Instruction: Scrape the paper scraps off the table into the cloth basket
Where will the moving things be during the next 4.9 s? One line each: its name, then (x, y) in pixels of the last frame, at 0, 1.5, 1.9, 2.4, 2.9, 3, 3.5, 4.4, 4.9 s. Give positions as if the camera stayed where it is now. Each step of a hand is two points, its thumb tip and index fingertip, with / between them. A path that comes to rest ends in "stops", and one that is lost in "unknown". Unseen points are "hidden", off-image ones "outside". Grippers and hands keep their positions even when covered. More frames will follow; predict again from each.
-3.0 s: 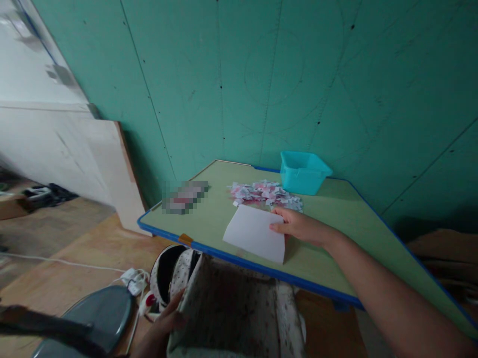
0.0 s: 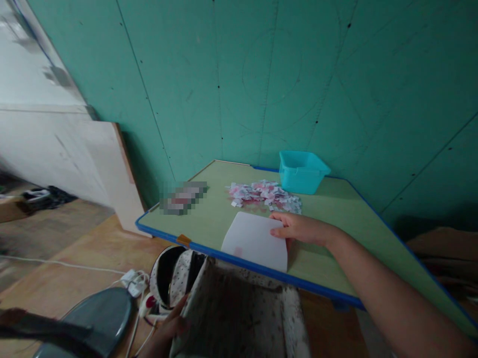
white plastic sheet: (255, 240) (256, 241) (255, 241) (254, 241) (283, 189) (281, 195) (281, 204) (275, 203) (270, 207)
left hand: (188, 320)/(188, 291) (190, 321)/(193, 298) (186, 323)/(192, 303) (186, 327)/(194, 302) (188, 325)/(192, 303) (188, 326)/(188, 307) (188, 327)/(196, 299) (186, 327)/(193, 299) (188, 328)/(193, 302)
right hand: (270, 235)/(269, 231) (270, 235)/(269, 230) (271, 235)/(268, 230) (270, 234)/(265, 230) (297, 188)/(297, 185) (293, 193)/(295, 191) (292, 197)/(293, 197) (288, 197)/(288, 196) (282, 201)/(281, 199)

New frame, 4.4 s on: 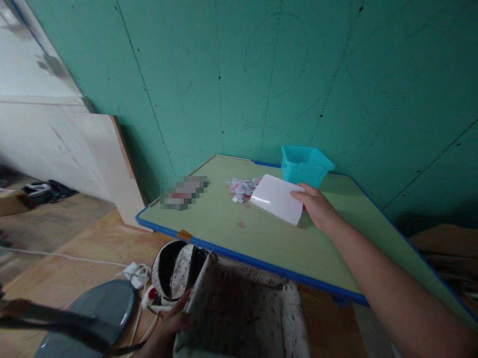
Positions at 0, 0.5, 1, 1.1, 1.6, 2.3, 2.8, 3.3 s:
white plastic sheet: (277, 199) (273, 203) (262, 204) (258, 205) (252, 225) (272, 226) (268, 224) (262, 233)
small pink paper scrap: (240, 225) (240, 225) (240, 225) (240, 225) (245, 234) (253, 249) stops
right hand: (291, 193)/(291, 192) (285, 197)/(283, 195) (277, 201)/(273, 196) (273, 204)/(269, 198) (274, 222)/(262, 222) (288, 212)/(284, 215) (280, 214)/(274, 209) (276, 223)/(273, 223)

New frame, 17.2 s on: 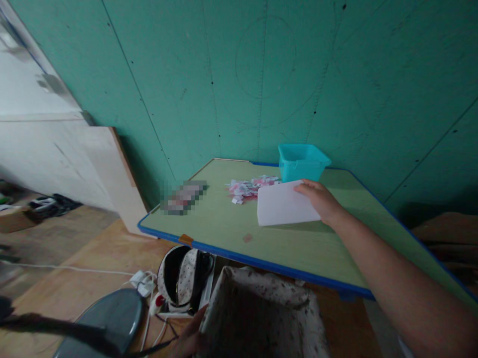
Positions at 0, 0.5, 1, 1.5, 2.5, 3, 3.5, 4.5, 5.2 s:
white plastic sheet: (287, 204) (271, 205) (262, 224) (255, 230) (254, 225) (255, 226) (249, 230) (245, 231) (249, 224)
patterned cloth basket: (261, 316) (263, 314) (247, 315) (247, 309) (244, 309) (245, 313) (254, 316) stops
small pink paper scrap: (248, 238) (248, 238) (248, 238) (242, 250) hidden hidden hidden hidden hidden
left hand: (205, 337)/(211, 302) (205, 336)/(211, 302) (198, 329)/(198, 296) (199, 317)/(198, 292) (194, 311)/(198, 286) (196, 314)/(199, 290) (198, 322)/(204, 293) (203, 323)/(208, 293) (205, 318)/(207, 290)
right hand: (295, 188)/(293, 190) (285, 198)/(282, 195) (275, 217)/(273, 214) (270, 221)/(267, 221) (272, 217)/(268, 216) (271, 223)/(269, 219) (266, 226)/(266, 224) (262, 226)/(261, 224) (264, 220)/(263, 218)

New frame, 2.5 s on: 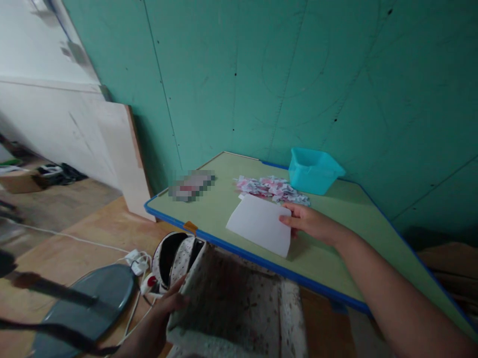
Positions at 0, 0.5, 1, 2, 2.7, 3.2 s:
white plastic sheet: (260, 224) (260, 225) (254, 228) (250, 228) (254, 222) (247, 228)
patterned cloth basket: (238, 303) (237, 307) (244, 311) stops
left hand: (190, 297)/(195, 274) (191, 300)/(195, 277) (190, 307)/(199, 282) (195, 309)/(203, 282) (198, 305)/(201, 279) (200, 309)/(206, 279)
right hand: (279, 218)/(274, 217) (277, 224)/(275, 221) (272, 226)/(271, 225) (268, 225)/(266, 224) (271, 220)/(269, 218) (266, 224)/(264, 223)

